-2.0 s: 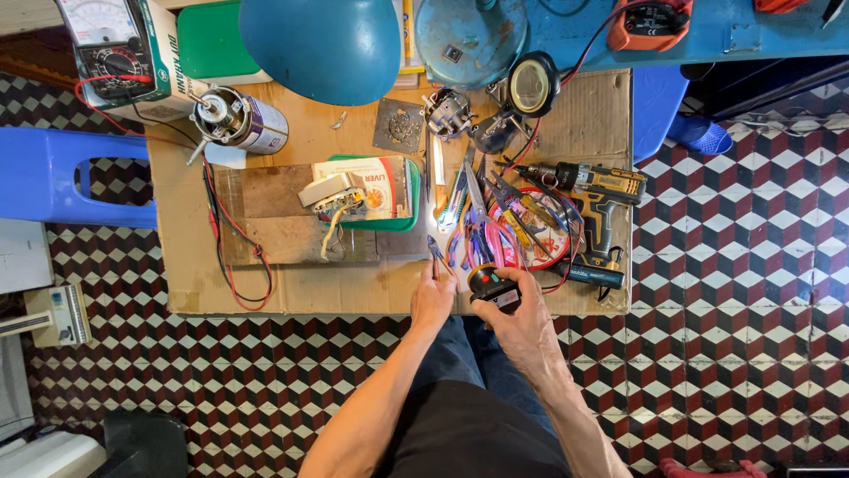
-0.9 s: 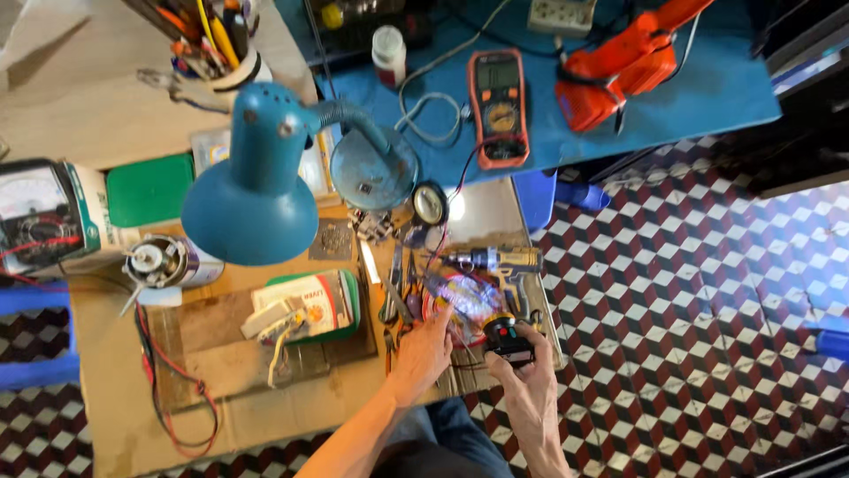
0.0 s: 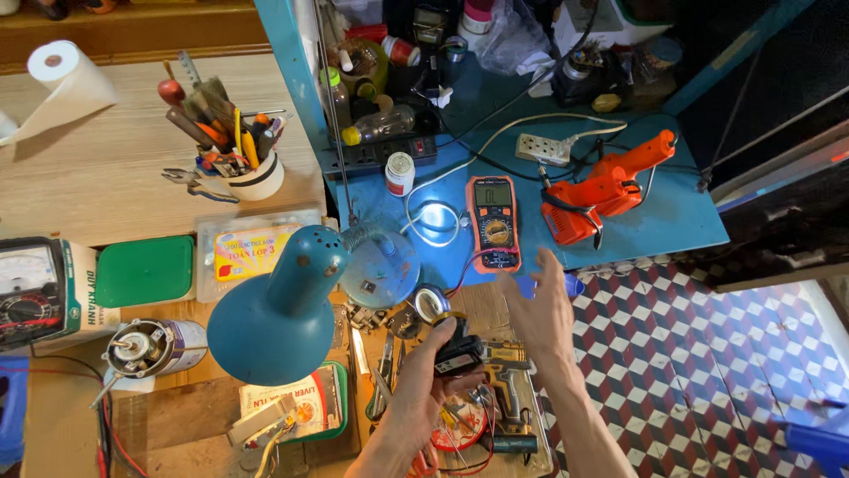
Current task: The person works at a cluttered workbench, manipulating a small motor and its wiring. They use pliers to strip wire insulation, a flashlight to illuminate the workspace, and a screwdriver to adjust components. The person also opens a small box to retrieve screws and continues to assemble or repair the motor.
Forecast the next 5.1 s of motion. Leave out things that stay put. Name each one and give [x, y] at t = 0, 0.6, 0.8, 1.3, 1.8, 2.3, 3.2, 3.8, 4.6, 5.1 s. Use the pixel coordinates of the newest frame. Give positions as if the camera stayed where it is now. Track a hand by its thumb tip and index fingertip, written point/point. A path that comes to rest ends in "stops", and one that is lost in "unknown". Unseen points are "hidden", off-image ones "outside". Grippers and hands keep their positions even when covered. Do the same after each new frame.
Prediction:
black flashlight with gold rim: [455, 349] [499, 343] [495, 346] [466, 343] [460, 376] [442, 387] [460, 375] [431, 395] [419, 389] [422, 383]
orange digital multimeter: [494, 223] [511, 214] [515, 209] stops
green utility knife: [382, 388] [382, 388] [382, 388] [382, 388] [382, 388] [382, 388] [377, 367] [380, 385] hidden hidden
left hand: [445, 326]/[469, 336] [489, 319]/[501, 332] [489, 323]/[499, 335] [453, 321]/[468, 329] [449, 357]/[465, 361] [429, 371]/[448, 375] [395, 393]/[359, 383] [393, 414]/[374, 399] [360, 361]/[342, 353] [357, 347]/[329, 341]
right hand: [501, 277]/[547, 249] [495, 250]/[545, 219] [497, 246]/[545, 216] [483, 244]/[492, 220] [464, 222]/[468, 200] [461, 218]/[460, 202] [454, 381]/[468, 356] [426, 406]/[438, 379] [411, 401]/[425, 368] [415, 398]/[429, 363]

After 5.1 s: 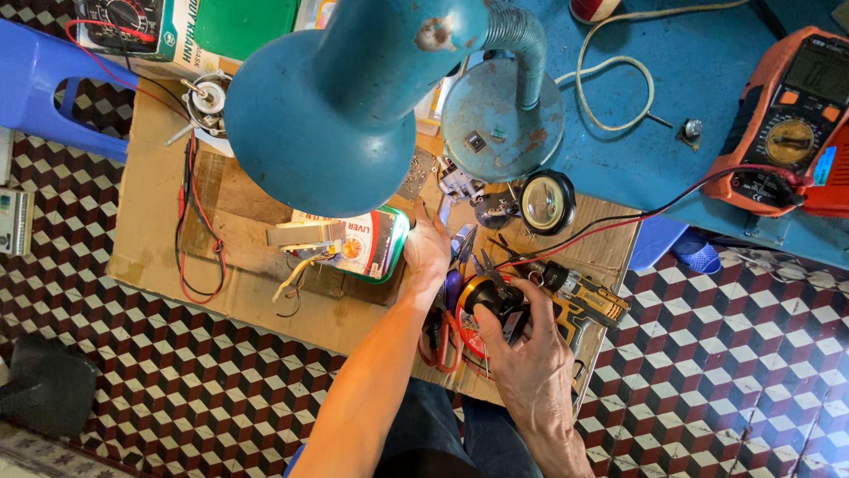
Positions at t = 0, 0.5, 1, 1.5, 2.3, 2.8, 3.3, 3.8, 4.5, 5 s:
black flashlight with gold rim: [496, 303] [506, 301] [511, 306] [580, 347] [609, 391] [593, 353] [564, 377] [511, 464] [489, 471] outside
small open-frame metal motor: [459, 183] [454, 175] [433, 166] [428, 162] [434, 176] stops
red-handled scissors: [442, 336] [442, 336] [442, 336] [442, 336] [442, 336] [442, 336] [442, 336] [442, 336] [414, 388] [409, 385]
left hand: [439, 217]/[413, 197] [483, 188]/[429, 168] [453, 164]/[421, 152] [454, 166]/[418, 162] [486, 289]/[475, 267] [485, 307]/[480, 291] [476, 261]/[474, 254] [454, 351]/[457, 325] [429, 350]/[448, 338] [431, 339]/[441, 311]
right hand: [481, 315]/[515, 284] [494, 309]/[526, 283] [500, 317]/[531, 291] [561, 349]/[607, 329] [599, 388]/[631, 372] [576, 349]/[614, 330] [544, 361]/[591, 357] [497, 447]/[544, 455] [480, 459]/[515, 461] [485, 464]/[523, 467]

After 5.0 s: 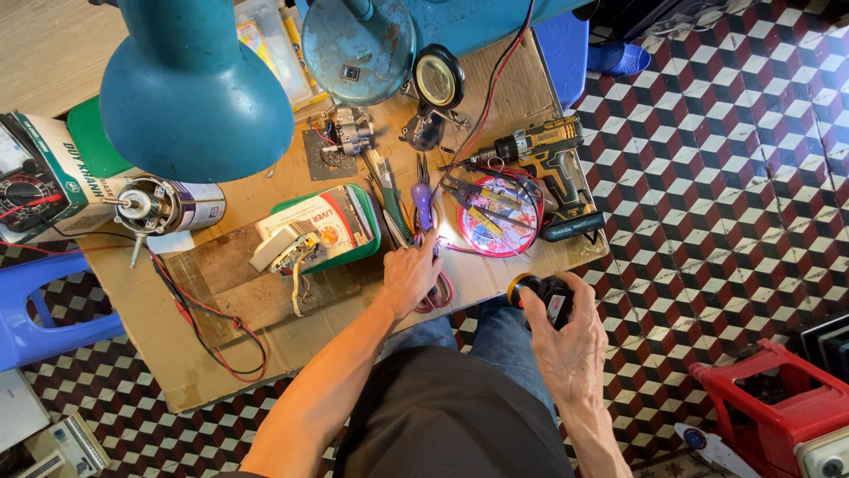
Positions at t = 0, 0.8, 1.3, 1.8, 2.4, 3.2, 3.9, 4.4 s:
black flashlight with gold rim: [544, 299] [631, 310] [546, 268] [461, 222] [469, 245] [439, 279] [476, 218] [398, 253]
motor stator with yellow wires: [285, 250] [285, 250] [285, 250] [285, 250] [285, 250] [287, 230] [284, 226] [223, 270]
red-handled scissors: [435, 287] [435, 287] [410, 264] [387, 290] stops
left hand: [440, 260]/[431, 233] [502, 290]/[494, 285] [456, 286]/[451, 277] [394, 300]/[391, 291] [268, 284]/[263, 275] [310, 242]/[294, 200] [301, 221]/[311, 229] [213, 252]/[229, 282]
right hand: [526, 292]/[561, 278] [613, 301]/[657, 296] [526, 271]/[567, 251] [455, 228]/[486, 185] [457, 246]/[492, 211] [473, 260]/[467, 250] [470, 224]/[502, 185] [395, 262]/[413, 225]

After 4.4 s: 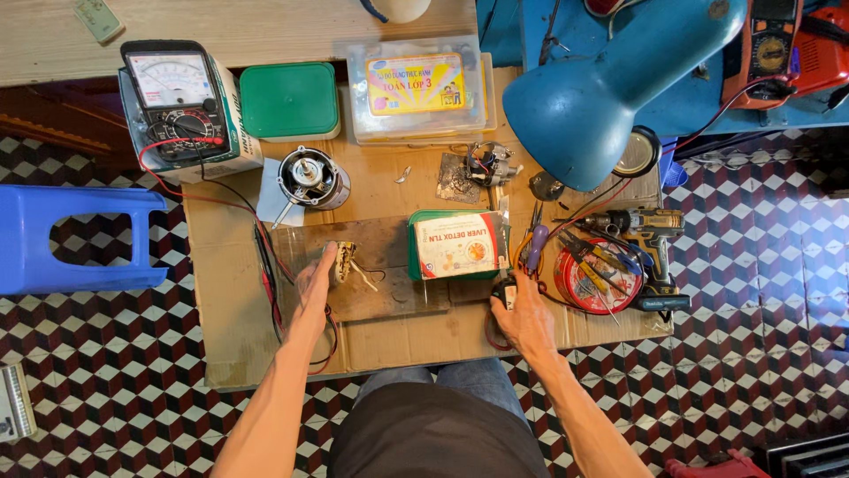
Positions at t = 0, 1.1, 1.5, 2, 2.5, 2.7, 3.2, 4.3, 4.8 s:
white and red Liver Detox box sleeve: [459, 246] [474, 246] [476, 237] [470, 241] [489, 246] [495, 244] [504, 247] [589, 261] [541, 266]
left hand: [331, 242]/[328, 274] [464, 279]/[471, 208] [476, 269]/[459, 207] [413, 264]/[417, 253] [460, 246]/[484, 239] [461, 239]/[489, 238] [465, 241]/[492, 238] [423, 234]/[457, 235] [426, 235]/[454, 237]
right hand: [493, 299]/[516, 270] [491, 295]/[499, 279] [494, 274]/[489, 261] [432, 264]/[488, 214] [481, 248]/[531, 204] [487, 247]/[544, 206] [488, 251]/[545, 216] [559, 262]/[621, 236] [521, 263]/[531, 246]

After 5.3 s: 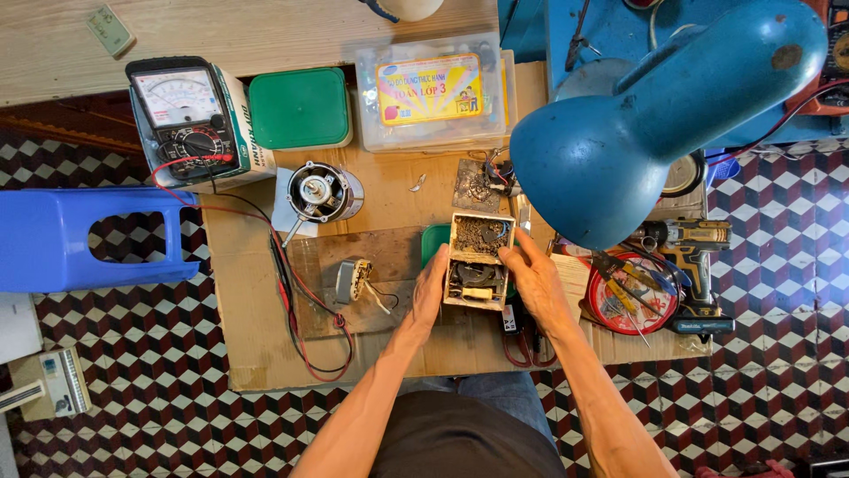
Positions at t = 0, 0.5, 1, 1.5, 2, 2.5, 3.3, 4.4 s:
two-compartment tray of screws and parts: [479, 262] [473, 259] [480, 251] [477, 252] [456, 243] stops
small blue-tipped metal blade: [507, 235] [493, 232] [478, 229] [497, 229] [510, 277] [512, 292] [483, 261] hidden
black plastic ring part: [475, 275] [475, 275] [475, 275] [475, 275] [475, 275] [470, 274] [452, 283] [216, 224]
left hand: [443, 250]/[454, 246] [466, 277]/[456, 266] [472, 273]/[462, 258] [466, 270]/[456, 253] [442, 275]/[424, 257] [473, 284]/[467, 270] [469, 288]/[458, 262] [205, 232]/[213, 218]
right hand: [502, 250]/[513, 226] [493, 235]/[497, 223] [481, 237]/[487, 233] [494, 243]/[497, 243] [524, 280]/[521, 280] [527, 297]/[523, 291] [477, 266]/[474, 247] [483, 252]/[468, 256]

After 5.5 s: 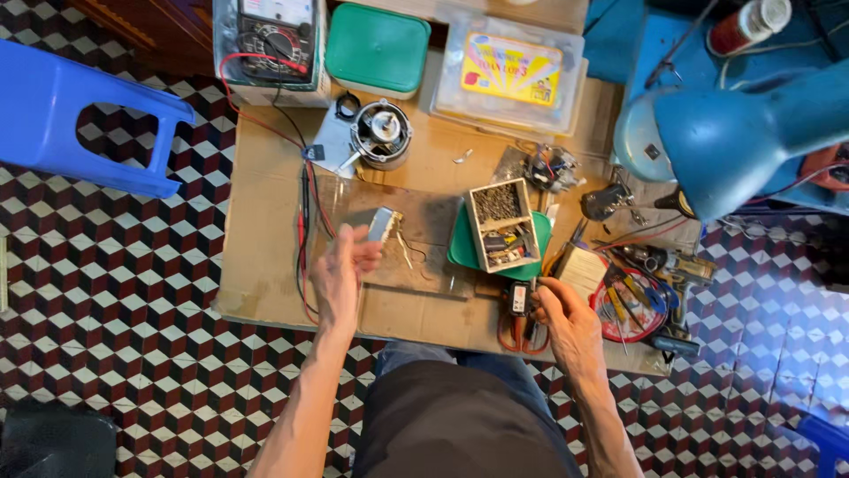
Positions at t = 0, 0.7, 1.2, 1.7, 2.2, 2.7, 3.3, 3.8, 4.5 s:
small black block with metal tab: hidden [480, 243] [482, 253] [326, 192] [346, 160] hidden hidden hidden hidden
left hand: [344, 234]/[364, 233] [479, 252]/[468, 247] [490, 263]/[482, 244] [324, 200]/[330, 209] [333, 216]/[330, 215] [475, 248]/[468, 249] [472, 246]/[467, 244] [500, 267]/[494, 260] [484, 312]/[477, 300]
right hand: [546, 294]/[540, 286] [524, 266]/[518, 256] [521, 271]/[511, 263] [518, 261]/[516, 248] [517, 262]/[517, 258] [503, 280]/[506, 262] [501, 282]/[503, 257] [514, 265]/[505, 256] [540, 273]/[534, 275]

